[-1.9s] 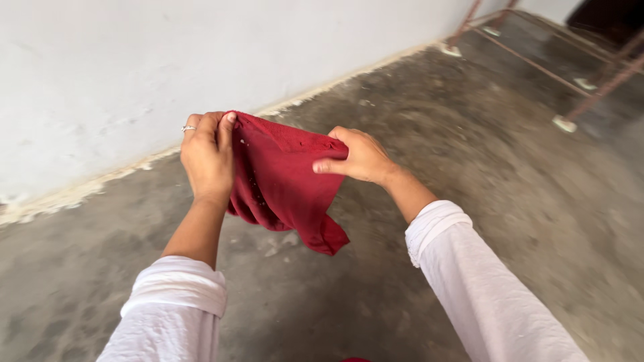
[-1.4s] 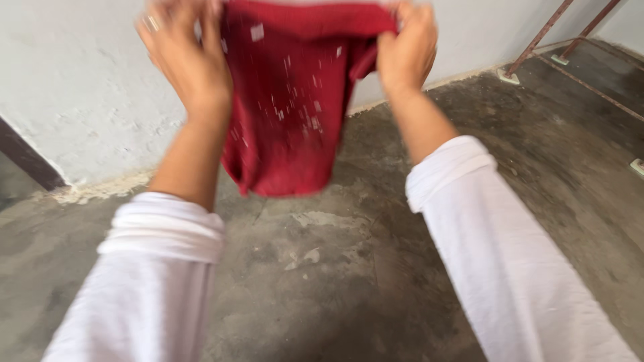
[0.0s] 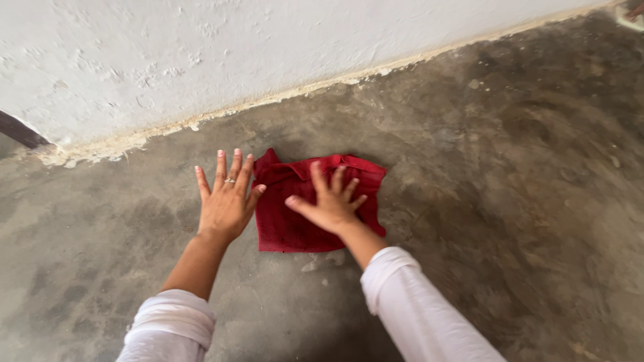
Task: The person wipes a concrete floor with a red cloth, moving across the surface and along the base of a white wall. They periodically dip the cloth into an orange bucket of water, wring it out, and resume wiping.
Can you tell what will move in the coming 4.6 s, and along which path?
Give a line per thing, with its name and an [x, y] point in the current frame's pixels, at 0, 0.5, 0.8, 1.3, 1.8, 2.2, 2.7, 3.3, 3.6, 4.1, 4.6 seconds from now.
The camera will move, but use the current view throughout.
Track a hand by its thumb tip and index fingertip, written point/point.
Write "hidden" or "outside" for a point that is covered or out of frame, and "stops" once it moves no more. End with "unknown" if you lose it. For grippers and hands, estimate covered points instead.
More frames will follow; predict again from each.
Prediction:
red cloth: [317, 203] [292, 181] [358, 147] [401, 117] [318, 111] [247, 139] [212, 209] [248, 229] [255, 182] [153, 158] [81, 182]
left hand: [263, 187]/[247, 154] [240, 181]/[228, 158] [245, 181]/[232, 160] [249, 179]/[235, 155] [247, 179]/[231, 156] [229, 173]/[199, 150] [161, 212]/[142, 187] [89, 245]/[62, 220] [78, 257]/[48, 232] [72, 256]/[38, 231] [66, 256]/[18, 236]
right hand: [289, 201]/[317, 161] [266, 211]/[260, 180] [335, 160]/[338, 136] [373, 110]/[391, 97] [287, 117]/[303, 96] [223, 159]/[226, 129] [193, 242]/[182, 210] [237, 250]/[230, 222] [233, 183]/[247, 158] [123, 165]/[144, 135] [50, 210]/[51, 176]

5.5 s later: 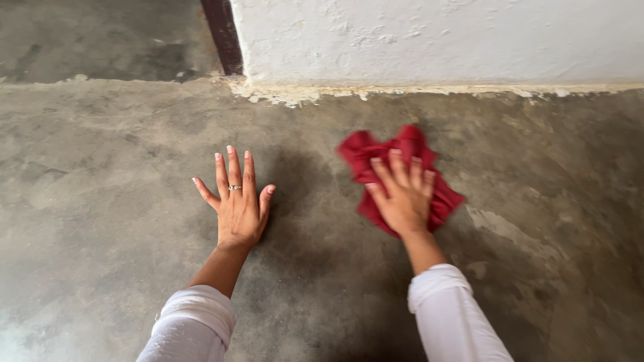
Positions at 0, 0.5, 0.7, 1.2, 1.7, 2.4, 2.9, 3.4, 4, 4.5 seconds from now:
red cloth: [399, 181] [513, 248] [457, 229] [389, 244] [527, 303] outside [515, 301] [595, 274] outside outside
left hand: [273, 187]/[248, 154] [337, 193]/[322, 160] [384, 194]/[371, 160] [434, 224]/[431, 186] [487, 263]/[490, 224] [525, 292]/[527, 248] [542, 289]/[548, 247] [580, 315]/[585, 273] outside outside
right hand: [371, 186]/[380, 159] [475, 225]/[503, 213] [417, 225]/[440, 201] [363, 267]/[375, 227] [491, 303]/[508, 275] [560, 353]/[595, 348] [482, 327]/[478, 293] [563, 274]/[575, 248] outside outside

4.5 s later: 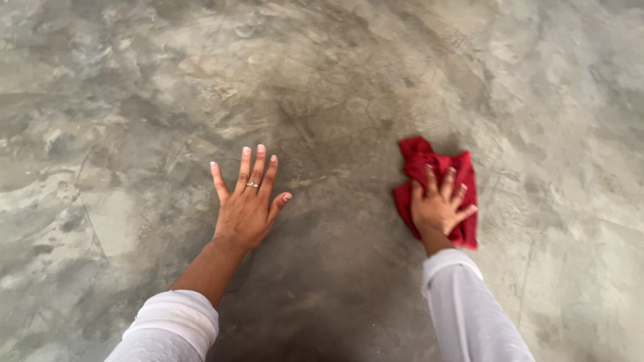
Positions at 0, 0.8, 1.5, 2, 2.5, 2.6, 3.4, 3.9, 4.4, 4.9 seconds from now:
red cloth: [438, 194] [293, 203] [199, 254] [212, 248] [76, 349] outside outside outside outside outside
left hand: [288, 195]/[272, 158] [241, 224]/[221, 188] [121, 288]/[79, 246] outside outside outside outside outside outside outside
right hand: [414, 184]/[432, 167] [251, 218]/[263, 187] [168, 282]/[160, 250] [184, 267]/[177, 224] outside outside outside outside outside outside

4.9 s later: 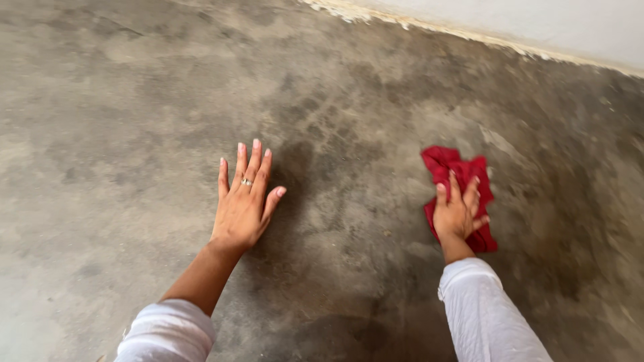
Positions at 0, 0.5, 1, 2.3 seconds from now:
red cloth: [459, 199] [403, 206] [333, 264] outside
left hand: [282, 190]/[267, 152] [324, 183]/[316, 146] [329, 236]/[335, 184] [435, 309]/[452, 276]
right hand: [435, 186]/[450, 172] [364, 213]/[383, 183] [300, 294]/[300, 265] outside

